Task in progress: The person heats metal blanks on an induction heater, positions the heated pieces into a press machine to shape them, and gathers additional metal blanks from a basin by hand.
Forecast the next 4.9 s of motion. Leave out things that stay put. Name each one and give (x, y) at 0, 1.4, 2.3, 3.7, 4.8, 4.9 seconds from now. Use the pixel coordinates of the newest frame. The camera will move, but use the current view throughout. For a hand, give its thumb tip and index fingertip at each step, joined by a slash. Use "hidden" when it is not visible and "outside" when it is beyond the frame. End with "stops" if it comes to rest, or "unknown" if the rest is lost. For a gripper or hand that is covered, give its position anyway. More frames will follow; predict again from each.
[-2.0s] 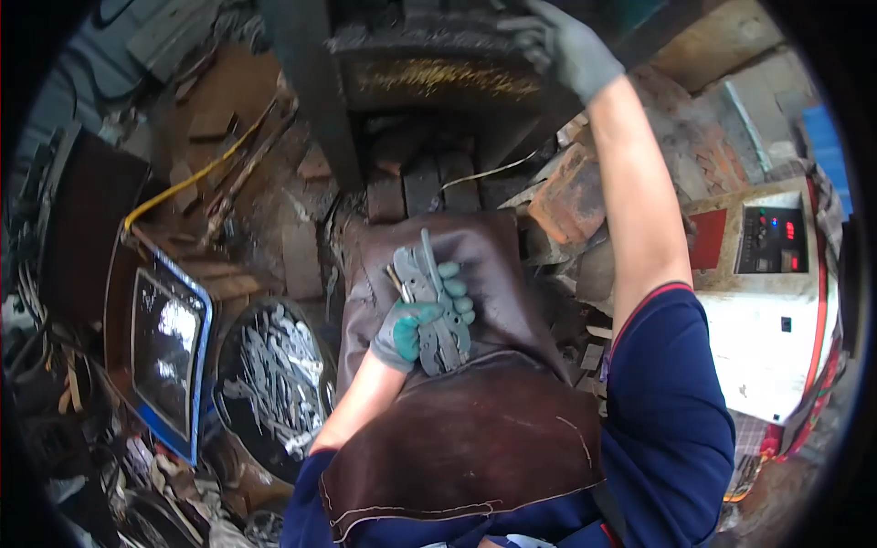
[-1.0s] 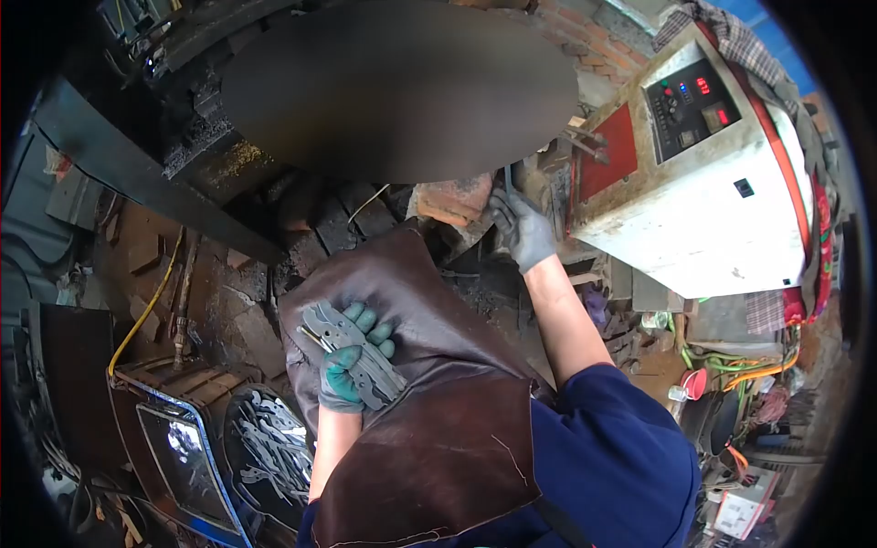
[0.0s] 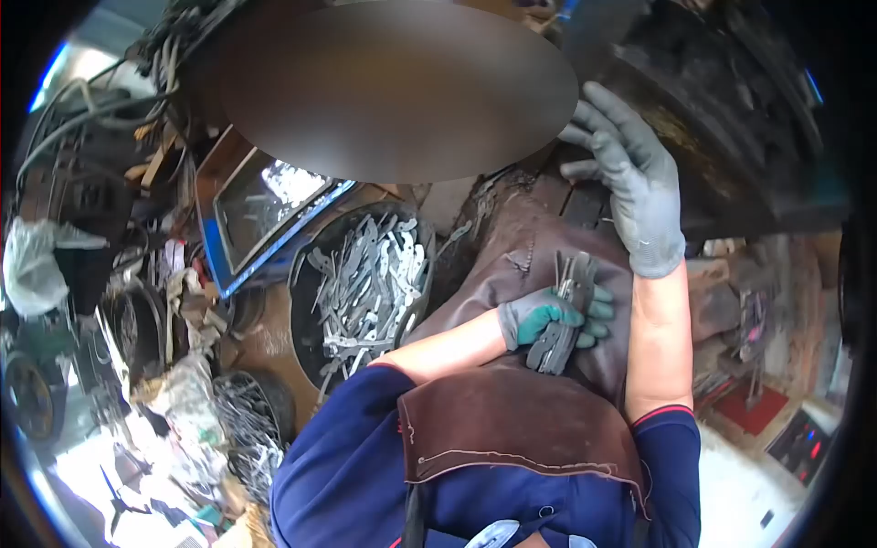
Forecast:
flat metal blank: hidden (738, 109) hidden (709, 104) hidden hidden
flat metal blank: hidden hidden hidden hidden (762, 257) (771, 193)
left hand: (577, 319)/(605, 297) (579, 317)/(606, 290) (580, 309)/(603, 277) (583, 315)/(608, 290) stops
right hand: (626, 135)/(609, 106) (754, 109)/(744, 114) (615, 336)/(608, 339) (698, 150)/(679, 127) (740, 294)/(733, 278) (762, 233)/(749, 218)

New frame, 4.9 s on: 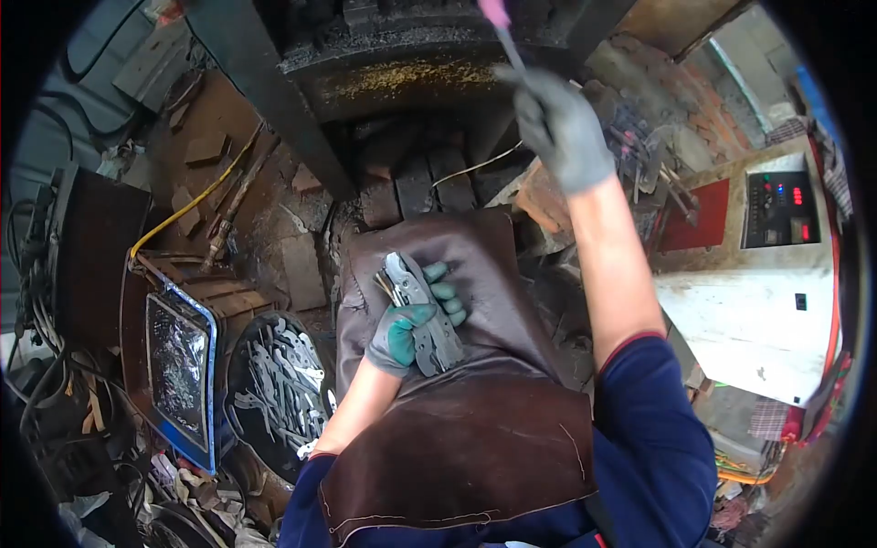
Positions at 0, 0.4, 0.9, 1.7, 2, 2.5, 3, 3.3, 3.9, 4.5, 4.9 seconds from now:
bunch of flat metal blanks: (419, 312) (415, 311) (411, 314) (420, 329) (425, 323) (426, 317) (421, 318) (417, 323) (441, 316) stops
flat metal blank: (506, 37) outside hidden hidden hidden hidden outside (146, 256) hidden hidden hidden
flat metal blank: hidden hidden hidden (455, 317) (542, 182) (608, 149) (610, 147) stops
left hand: (429, 311)/(442, 268) (422, 313)/(436, 266) (417, 312)/(434, 264) (430, 326)/(460, 295) (434, 320)/(447, 282) (436, 314)/(447, 278) (435, 307)/(445, 278) (430, 310)/(443, 306) (458, 295)/(472, 281) (451, 310)/(461, 276) (451, 308)/(459, 280)
right hand: (530, 83)/(505, 83) outside (446, 206)/(458, 222) (448, 260)/(454, 261) (591, 218)/(577, 218) (600, 178)/(595, 170) outside (223, 230)/(220, 195) (405, 263)/(390, 257) (619, 200)/(603, 201) (621, 180)/(613, 181)

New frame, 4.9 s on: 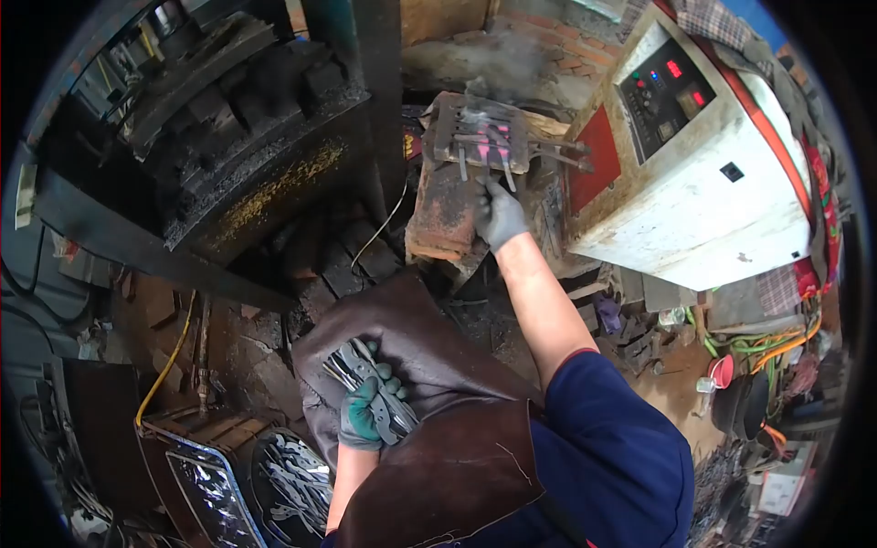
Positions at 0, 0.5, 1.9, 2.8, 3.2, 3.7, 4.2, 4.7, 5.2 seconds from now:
bunch of flat metal blanks: (371, 390) (359, 395) (351, 393) (354, 390) (346, 396) (356, 388) (386, 381) (385, 385) (385, 400)
flat metal blank: (484, 152) (240, 131) hidden hidden (180, 203) hidden hidden hidden hidden
flat metal blank: hidden hidden (401, 273) hidden hidden (494, 157) hidden hidden hidden
left hand: (370, 382)/(374, 353) (363, 384)/(364, 352) (350, 381)/(337, 353) (356, 380)/(347, 352) (341, 390)/(348, 364) (406, 356)/(419, 350) (425, 354)/(435, 346) (420, 360)/(428, 349) (393, 378)/(399, 364)
right hand: (489, 179)/(482, 184) (274, 151)/(266, 163) (469, 276)/(455, 272) (403, 159)/(396, 175) (198, 242)/(190, 245) (319, 337)/(317, 313) (321, 346)/(315, 354) (331, 371)/(334, 380) (363, 350)/(361, 341)

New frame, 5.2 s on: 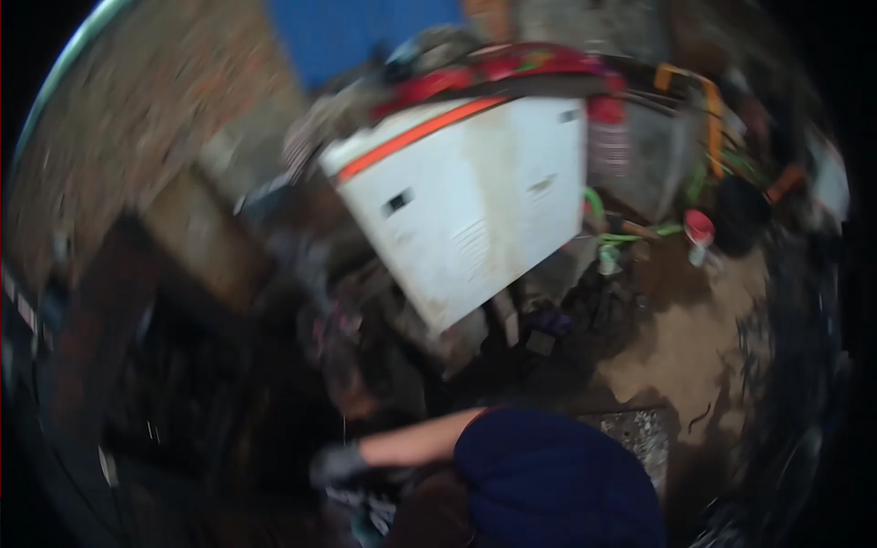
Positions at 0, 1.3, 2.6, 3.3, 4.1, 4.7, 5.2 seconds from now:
bunch of flat metal blanks: (367, 507) (356, 512) stops
flat metal blank: hidden hidden hidden hidden (328, 369) (333, 334) (295, 360)
left hand: (361, 491)/(362, 481) (351, 503)/(345, 494) (351, 474)/(353, 462) (347, 477)/(348, 466) (347, 502)/(343, 496) stops
right hand: (325, 482)/(326, 479) (208, 412)/(212, 417) (365, 506)/(366, 499) (360, 503)/(355, 498) (360, 378)/(355, 379) (356, 342)/(355, 345) (222, 403)/(228, 412)

